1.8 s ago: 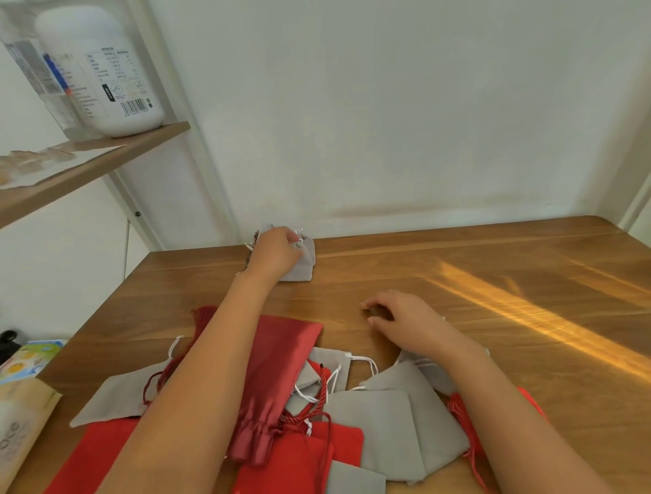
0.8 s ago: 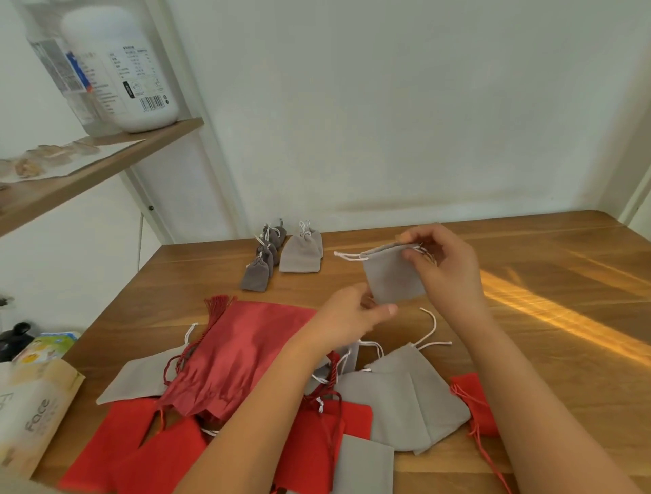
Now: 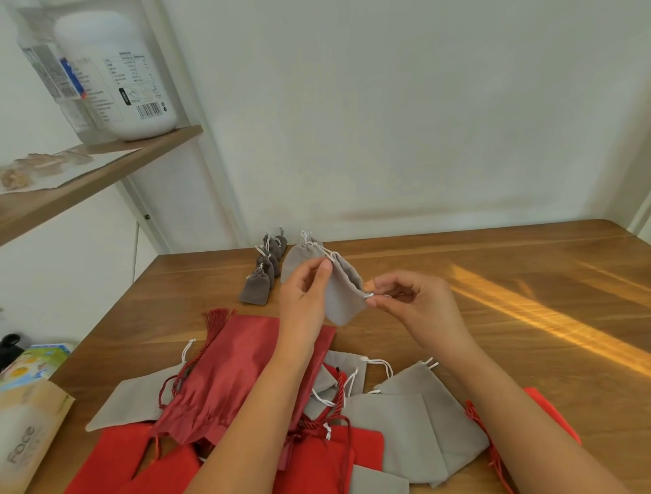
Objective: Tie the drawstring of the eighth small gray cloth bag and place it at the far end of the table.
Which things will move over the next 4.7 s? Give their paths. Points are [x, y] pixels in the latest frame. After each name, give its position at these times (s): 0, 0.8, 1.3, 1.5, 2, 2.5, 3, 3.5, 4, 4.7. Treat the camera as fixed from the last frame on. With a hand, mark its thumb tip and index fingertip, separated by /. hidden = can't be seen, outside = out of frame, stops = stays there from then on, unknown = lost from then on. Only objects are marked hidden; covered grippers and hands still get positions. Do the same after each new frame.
small light gray drawstring bag: [344, 292] [331, 298] [326, 317] [353, 336] [353, 274] [368, 349] [363, 350] [363, 342] [355, 346] [368, 326]
left hand: [326, 261]/[335, 258] [275, 252]/[290, 265] [278, 249]/[293, 269] [316, 261]/[321, 284] [285, 247]/[299, 264] [370, 326]/[375, 342] [367, 314]/[378, 339] [356, 302]/[369, 321] [359, 322]/[368, 320] [356, 303]/[360, 295]
right hand: [367, 301]/[365, 289] [396, 282]/[389, 283] [383, 284]/[375, 286] [379, 276]/[375, 282] [411, 260]/[411, 267] [369, 309]/[377, 324] [354, 303]/[352, 307] [373, 289]/[371, 293] [352, 342]/[354, 322] [364, 310]/[365, 297]

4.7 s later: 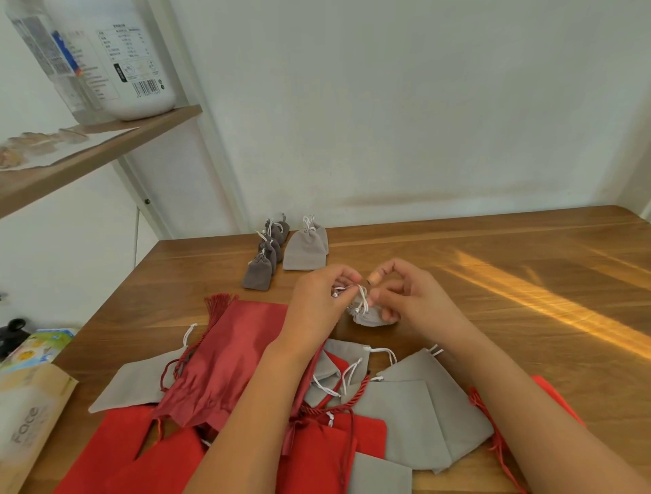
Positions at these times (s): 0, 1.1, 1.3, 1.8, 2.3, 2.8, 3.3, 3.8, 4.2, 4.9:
small light gray drawstring bag: [371, 312] [379, 294] [380, 281] [353, 300] [381, 322] [381, 316] [364, 298] [356, 291] [355, 289] [387, 286]
left hand: [360, 288]/[364, 280] [332, 272]/[333, 277] [331, 271]/[333, 276] [341, 254]/[350, 267] [367, 298]/[371, 312] [365, 279]/[365, 300] [358, 286]/[363, 284] [354, 283]/[359, 277] [341, 282]/[346, 276] [366, 294]/[346, 283]
right hand: [368, 296]/[369, 282] [421, 262]/[412, 263] [425, 257]/[414, 256] [386, 278]/[378, 274] [375, 277]/[364, 274] [362, 299]/[360, 268] [371, 282]/[365, 280] [374, 285]/[369, 284] [383, 266]/[387, 291] [361, 294]/[358, 280]

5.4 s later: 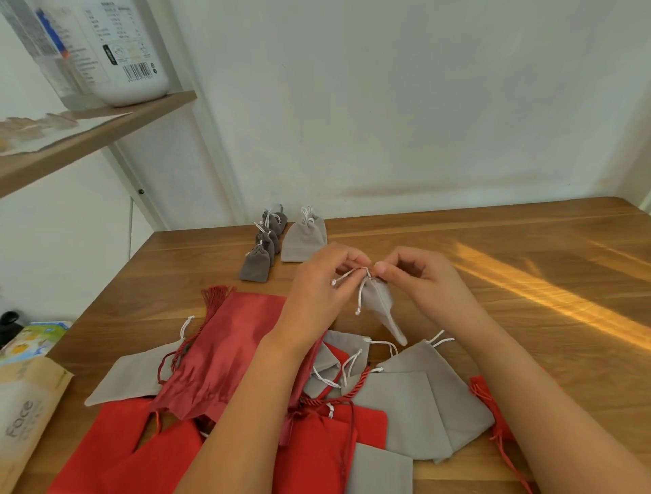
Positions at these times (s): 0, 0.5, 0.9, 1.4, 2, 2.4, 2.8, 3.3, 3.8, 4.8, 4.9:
small light gray drawstring bag: [379, 304] [389, 304] [373, 310] [388, 308] [386, 285] [387, 292] [396, 296] [390, 294] [364, 306] [387, 314] [379, 316]
left hand: [364, 272]/[370, 263] [372, 269]/[374, 263] [371, 274]/[370, 269] [384, 282]/[380, 290] [369, 265]/[367, 273] [376, 268]/[377, 279] [386, 278]/[386, 287] [386, 272]/[384, 284] [360, 255]/[362, 266] [376, 290]/[381, 296] [370, 290]/[376, 297]
right hand: [373, 267]/[372, 276] [382, 272]/[391, 261] [375, 281]/[399, 262] [396, 278]/[402, 266] [385, 261]/[384, 260] [392, 262]/[390, 262] [396, 262]/[394, 261] [399, 260]/[393, 256] [373, 272]/[371, 266] [368, 276]/[367, 270] [368, 276]/[364, 270]

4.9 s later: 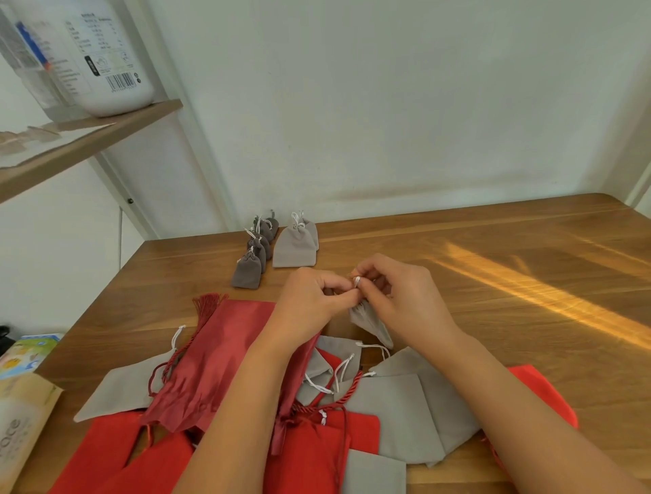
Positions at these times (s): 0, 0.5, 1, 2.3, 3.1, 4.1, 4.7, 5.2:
small light gray drawstring bag: [370, 320] [366, 294] [352, 272] [374, 281] [389, 300] [389, 317] [366, 320] [373, 309]
left hand: [360, 293]/[366, 301] [348, 263]/[360, 274] [349, 268]/[359, 273] [355, 286]/[339, 272] [370, 274]/[363, 267] [362, 278]/[368, 277] [360, 275]/[363, 265] [376, 280]/[379, 281]
right hand: [358, 280]/[354, 274] [366, 274]/[361, 260] [366, 274]/[362, 273] [357, 293]/[344, 263] [363, 278]/[371, 288] [367, 278]/[371, 268] [366, 284]/[386, 270] [385, 275]/[396, 265]

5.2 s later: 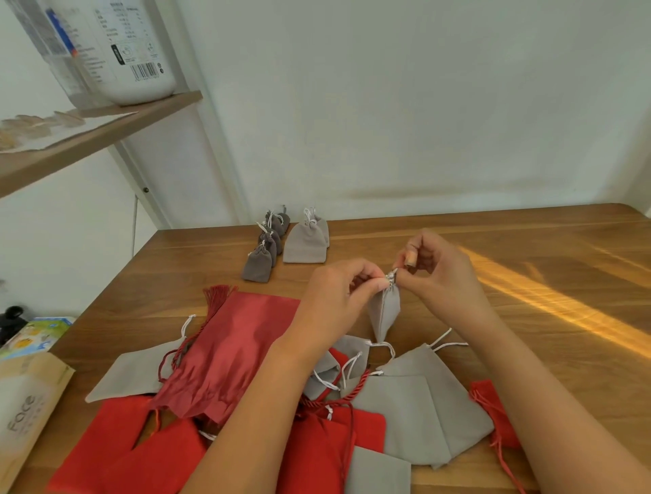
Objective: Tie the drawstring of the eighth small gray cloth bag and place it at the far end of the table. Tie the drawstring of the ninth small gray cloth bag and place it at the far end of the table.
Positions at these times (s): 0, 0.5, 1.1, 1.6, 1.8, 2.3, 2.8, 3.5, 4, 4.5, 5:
small light gray drawstring bag: [384, 308] [390, 312] [372, 294] [385, 279] [339, 254] [314, 252] [310, 265] stops
light gray drawstring bag: [447, 396] [447, 396] [447, 396] [447, 396] [447, 396] [447, 396] [447, 396] [396, 312] [401, 311] [392, 314] [399, 287]
large dark red satin bag: [235, 352] [235, 352] [235, 352] [235, 352] [235, 352] [235, 352] [235, 352] [235, 352] [233, 410] [242, 376] [223, 393]
left hand: [388, 279]/[391, 280] [382, 277]/[383, 279] [353, 255]/[369, 255] [350, 268]/[352, 267] [308, 244]/[309, 243] [289, 245]/[292, 246] [328, 257]/[323, 260] [370, 364]/[345, 332] [300, 334]/[271, 300] [245, 286]/[243, 292] [187, 347]/[166, 355]
right hand: [396, 275]/[409, 265] [395, 272]/[401, 262] [384, 266]/[367, 265] [393, 266]/[381, 253] [394, 285]/[383, 280] [392, 289]/[380, 279] [385, 308]/[379, 294] [407, 285]/[411, 281] [406, 284]/[413, 278] [397, 289]/[403, 281] [409, 270]/[413, 264]

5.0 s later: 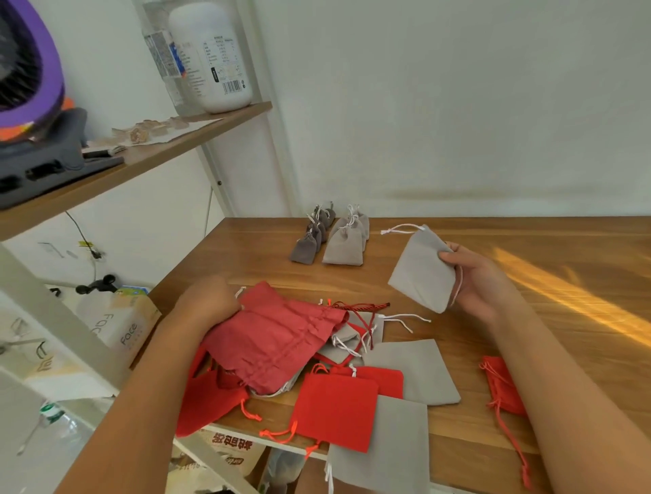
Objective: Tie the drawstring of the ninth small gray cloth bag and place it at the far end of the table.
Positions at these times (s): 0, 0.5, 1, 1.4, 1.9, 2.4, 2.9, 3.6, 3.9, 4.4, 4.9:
light gray drawstring bag: [425, 270] [397, 271] [391, 262] [373, 261] [364, 264] [364, 268] [349, 272] [333, 265] [318, 266] [318, 275] [346, 307]
large dark red satin bag: [271, 336] [251, 327] stops
left hand: [245, 303]/[229, 307] [367, 205]/[365, 233] [376, 226]/[380, 252] [340, 229]/[354, 228] [334, 227]/[349, 228] [334, 225]/[350, 226] [320, 219]/[335, 222] [288, 219]/[303, 221] [269, 222]/[282, 223] [310, 207]/[317, 225] [394, 262]/[397, 255]
right hand: [437, 257]/[441, 252] [415, 256]/[424, 252] [403, 259]/[408, 252] [409, 246]/[400, 266] [407, 242]/[386, 254] [391, 263]/[381, 259] [386, 288]/[380, 285] [393, 275]/[389, 274] [385, 286]/[380, 286] [400, 257]/[396, 256] [386, 261]/[390, 258]

